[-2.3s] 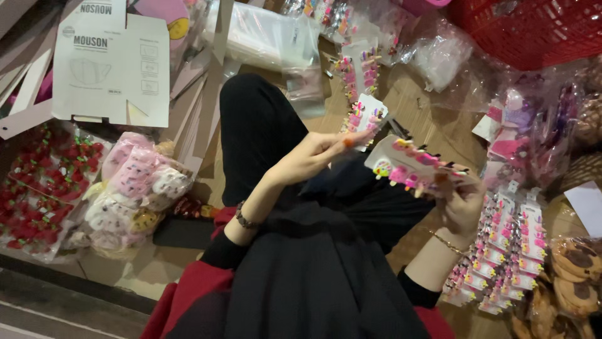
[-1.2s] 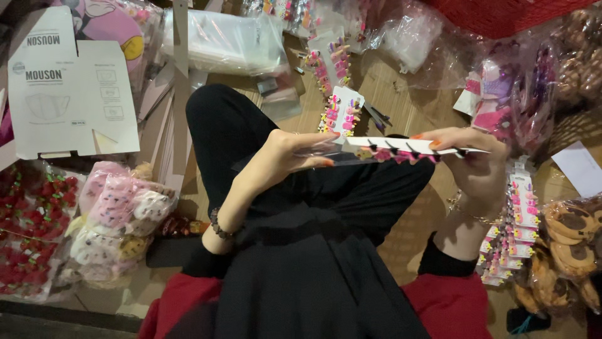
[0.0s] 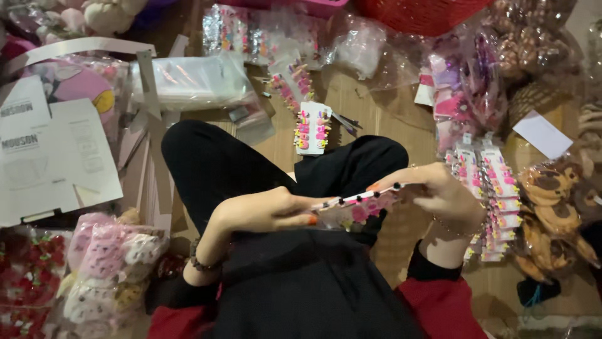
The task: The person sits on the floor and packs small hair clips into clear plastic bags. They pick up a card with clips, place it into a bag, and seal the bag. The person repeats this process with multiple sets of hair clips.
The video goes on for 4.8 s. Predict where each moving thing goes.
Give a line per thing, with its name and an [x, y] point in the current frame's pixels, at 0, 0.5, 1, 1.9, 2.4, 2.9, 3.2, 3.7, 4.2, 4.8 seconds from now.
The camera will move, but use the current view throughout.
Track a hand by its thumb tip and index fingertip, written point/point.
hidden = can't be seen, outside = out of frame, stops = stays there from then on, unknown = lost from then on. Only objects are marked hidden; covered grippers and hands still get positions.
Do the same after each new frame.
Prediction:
white card of pink hair clips: [359, 203] [370, 217] [362, 220] [342, 221] [332, 228] [324, 184] [348, 144] [285, 170] [280, 173] [293, 167]
clear plastic bag: [325, 215] [286, 195] [280, 204] [248, 219] [244, 222] [223, 182] [218, 174] [208, 160] [226, 152] [261, 150]
left hand: [313, 219]/[330, 212] [333, 224]/[336, 204] [328, 228]/[339, 206] [318, 238]/[316, 214] [306, 235]/[298, 223] [309, 196]/[303, 154] [287, 183]/[281, 172] [247, 155]/[229, 113] [260, 155]/[242, 113] [291, 162]/[284, 146]
right hand: [391, 192]/[370, 190] [411, 218]/[386, 213] [397, 219]/[379, 213] [361, 221]/[345, 218] [345, 223]/[331, 225] [342, 186]/[337, 170] [360, 168]/[366, 159] [316, 188]/[315, 175] [307, 193]/[313, 188] [307, 187]/[322, 170]

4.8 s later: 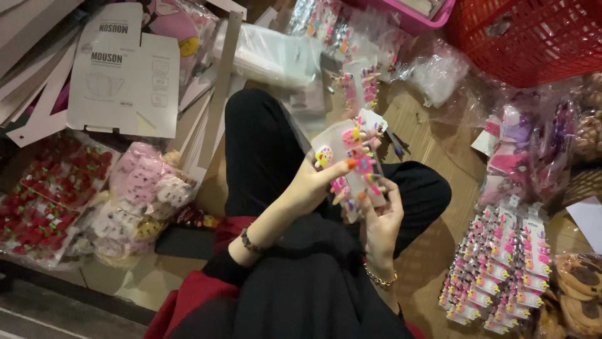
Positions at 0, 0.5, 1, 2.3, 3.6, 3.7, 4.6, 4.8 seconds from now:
white card of pink hair clips: [350, 168] [354, 177] [362, 176] [350, 154] [350, 159] [354, 160] [356, 153] [353, 155]
clear plastic bag: [325, 141] [339, 157] [347, 159] [340, 134] [338, 128] [344, 132] stops
left hand: [354, 163]/[351, 145] [376, 167]/[372, 126] [369, 183]/[366, 168] [373, 180]/[369, 154] [373, 168]/[368, 149] [384, 172]/[382, 150] [349, 128]/[356, 140] [332, 137]/[334, 132]
right hand: [353, 191]/[372, 181] [353, 188]/[361, 190] [365, 186]/[375, 193] [358, 183]/[355, 191] [347, 186]/[358, 193] [349, 187]/[360, 193] [353, 182]/[356, 190] [360, 184]/[361, 185]

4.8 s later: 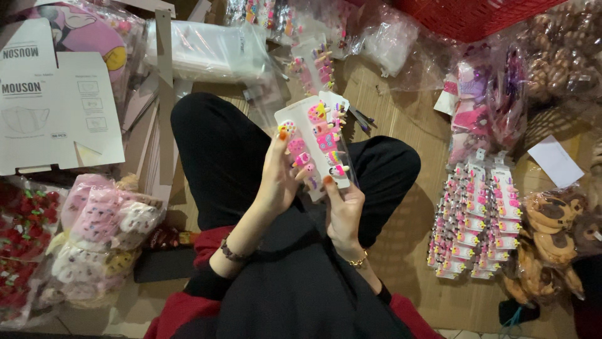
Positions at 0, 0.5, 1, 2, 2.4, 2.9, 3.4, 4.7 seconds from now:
white card of pink hair clips: [312, 147] [313, 149] [315, 153] [320, 150] [319, 148] [308, 162] [299, 162] [313, 153]
clear plastic bag: [299, 127] [300, 130] [303, 133] [308, 133] [306, 132] [293, 145] [282, 146] [308, 147]
left hand: [285, 133]/[290, 126] [323, 144]/[309, 133] [325, 147]/[315, 135] [294, 132]/[308, 131] [296, 131]/[302, 125] [266, 115]/[282, 108] [246, 106]/[252, 91] [306, 147]/[302, 142]
right hand: [324, 175]/[326, 176] [320, 173]/[325, 177] [312, 181]/[321, 180] [322, 180]/[330, 174] [324, 179]/[334, 171] [320, 192]/[330, 189] [323, 189]/[327, 192] [324, 175]/[327, 173]

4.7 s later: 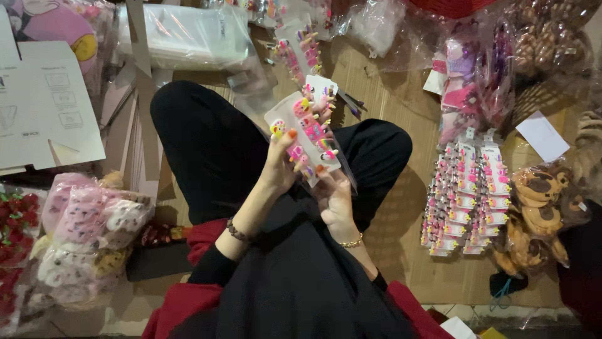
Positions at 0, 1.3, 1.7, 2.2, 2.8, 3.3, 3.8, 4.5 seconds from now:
white card of pink hair clips: [302, 138] [330, 165] [331, 170] [335, 177] [327, 189] [314, 183] [289, 141] [296, 140]
clear plastic bag: [296, 132] [335, 170] [336, 175] [341, 184] [321, 187] [311, 183] [285, 141] [292, 139]
left hand: [295, 132]/[291, 127] [307, 140]/[310, 130] [304, 146]/[305, 143] [305, 155]/[301, 154] [311, 161]/[310, 157] [217, 102]/[289, 102] [263, 136]/[279, 87] [257, 124]/[284, 114]
right hand: [315, 161]/[318, 158] [355, 184]/[363, 185] [354, 185]/[359, 188] [359, 192]/[359, 183] [364, 198]/[361, 196] [350, 187]/[349, 184] [324, 173]/[327, 177] [322, 171]/[323, 175]

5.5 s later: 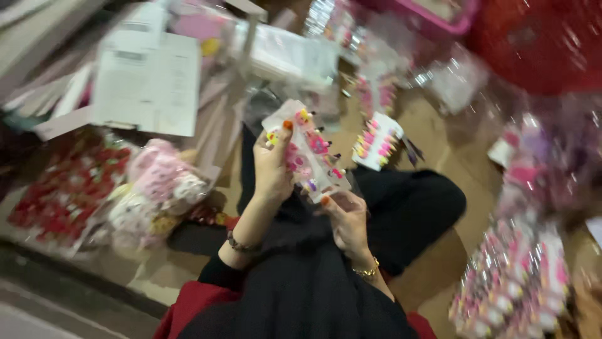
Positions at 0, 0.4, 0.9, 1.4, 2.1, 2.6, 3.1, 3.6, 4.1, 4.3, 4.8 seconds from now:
white card of pink hair clips: [305, 153] [277, 142] [280, 143] [287, 149] [319, 150] [340, 151] [382, 182] [399, 201] [390, 210] [381, 209] [392, 216]
clear plastic bag: [303, 151] [275, 143] [282, 148] [290, 155] [317, 152] [337, 153] [389, 193] [412, 216] [408, 216] [394, 211] [414, 218]
left hand: [289, 117]/[288, 125] [267, 122]/[260, 125] [282, 126]/[267, 119] [303, 124]/[288, 131] [338, 136]/[321, 133] [366, 143]/[348, 134] [363, 153]/[370, 130] [368, 175]/[375, 171] [366, 177]/[369, 176] [361, 171]/[369, 172] [376, 231]/[397, 204]
right hand: [321, 198]/[325, 196] [299, 183]/[305, 187] [306, 180]/[310, 177] [313, 180]/[313, 186] [343, 183]/[341, 193] [356, 193]/[357, 200] [409, 214]/[412, 212] [452, 272]/[420, 224] [435, 236]/[432, 217] [455, 227]/[437, 213] [441, 208]/[423, 208]

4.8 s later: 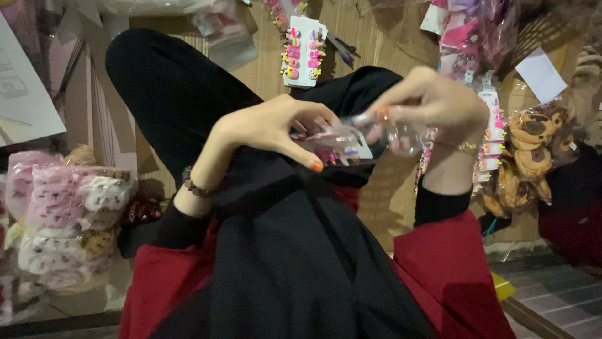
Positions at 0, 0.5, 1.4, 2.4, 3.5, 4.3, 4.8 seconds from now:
white card of pink hair clips: [334, 146] [304, 104] [318, 106] [311, 122] [312, 138] [316, 147] [316, 150]
clear plastic bag: [357, 139] [305, 102] [326, 93] [316, 110] [312, 129] [319, 132] [317, 135]
left hand: [321, 172]/[336, 128] [314, 95]/[273, 106] [332, 115]/[309, 106] [310, 94]/[301, 111] [286, 70]/[303, 74] [296, 82]/[310, 91] [294, 92]/[307, 93]
right hand: [382, 118]/[364, 124] [379, 46]/[318, 47] [335, 78]/[327, 66] [333, 70]/[325, 81] [328, 75]/[317, 80] [337, 79]/[322, 91] [340, 90]/[326, 96]

